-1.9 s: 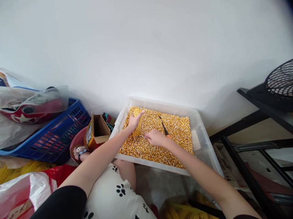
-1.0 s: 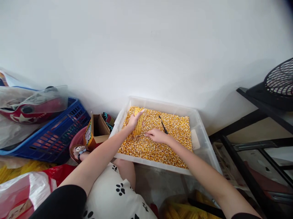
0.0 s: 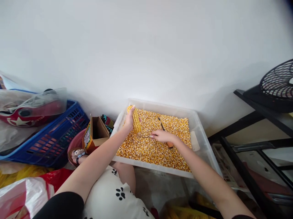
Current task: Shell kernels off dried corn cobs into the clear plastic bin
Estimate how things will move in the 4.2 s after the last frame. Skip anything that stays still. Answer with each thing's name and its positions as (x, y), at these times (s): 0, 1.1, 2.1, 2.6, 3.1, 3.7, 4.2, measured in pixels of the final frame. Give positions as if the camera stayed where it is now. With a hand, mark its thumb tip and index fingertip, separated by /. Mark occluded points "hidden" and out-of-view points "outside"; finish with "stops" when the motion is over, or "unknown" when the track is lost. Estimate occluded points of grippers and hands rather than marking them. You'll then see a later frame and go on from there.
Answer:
dried yellow corn cob: (136, 120) (143, 113) (140, 106) (139, 105) stops
green-handled metal pick: (149, 137) (154, 109) (147, 114) stops
left hand: (134, 107)/(138, 113) (143, 109)/(146, 111) (144, 107)/(144, 110) (143, 108)/(143, 108) (144, 109)/(142, 107) (141, 105)/(141, 105) (141, 105)/(141, 104)
right hand: (150, 137)/(152, 141) (158, 103)/(151, 110) (147, 110)/(145, 117) stops

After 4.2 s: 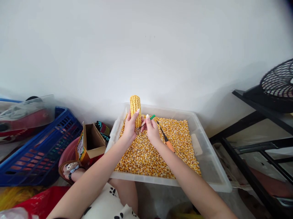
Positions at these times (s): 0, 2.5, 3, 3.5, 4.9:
right hand: (147, 117)/(143, 123) (148, 117)/(143, 125) (148, 117)/(144, 125) (141, 123)/(138, 128) (146, 118)/(142, 126)

